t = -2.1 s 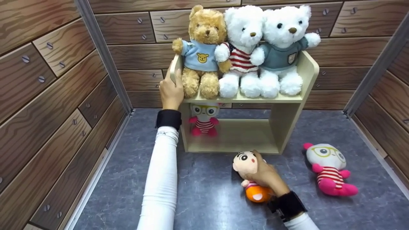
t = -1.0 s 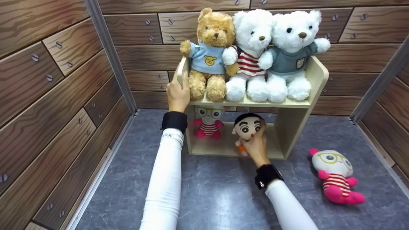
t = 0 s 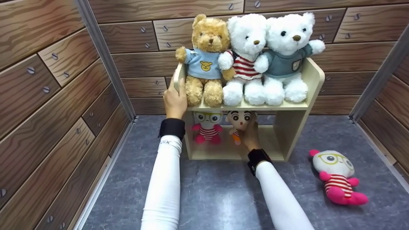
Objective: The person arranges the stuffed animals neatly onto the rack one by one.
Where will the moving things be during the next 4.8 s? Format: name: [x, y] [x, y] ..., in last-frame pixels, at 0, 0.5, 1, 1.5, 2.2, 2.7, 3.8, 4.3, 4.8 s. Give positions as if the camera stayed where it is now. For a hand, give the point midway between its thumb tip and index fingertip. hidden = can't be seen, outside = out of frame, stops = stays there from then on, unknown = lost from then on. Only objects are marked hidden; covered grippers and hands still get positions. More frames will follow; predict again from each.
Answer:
pink and white panda plush with yellow glasses: [337, 176] [337, 176] [337, 176] [337, 176] [337, 176] [337, 176] [337, 176] [333, 175] [327, 179]
right hand: [250, 123] [249, 121] [249, 122] [246, 122] [248, 123] [249, 124] [300, 156] [339, 171] [334, 176]

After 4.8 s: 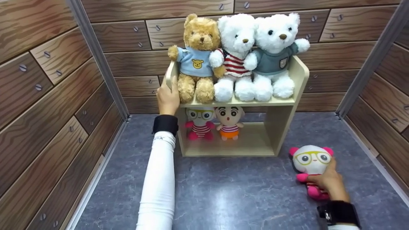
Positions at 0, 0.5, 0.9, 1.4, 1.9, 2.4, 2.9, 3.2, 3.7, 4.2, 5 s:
pink and white panda plush with yellow glasses: [314, 171] [315, 172] [315, 172] [313, 175] [273, 164] [257, 138] [260, 129] [259, 126] [259, 125] [258, 123] [257, 121]
right hand: [321, 168] [323, 170] [324, 172] [320, 176] [283, 164] [267, 142] [268, 134] [267, 130] [266, 129] [264, 126] [262, 124]

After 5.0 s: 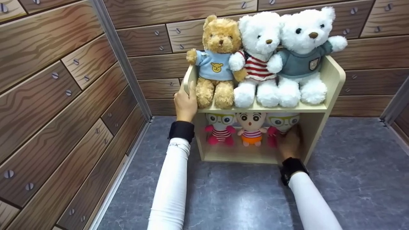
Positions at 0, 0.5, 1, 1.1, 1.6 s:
right hand: [287, 130] [300, 128] [329, 123] [324, 128] unknown

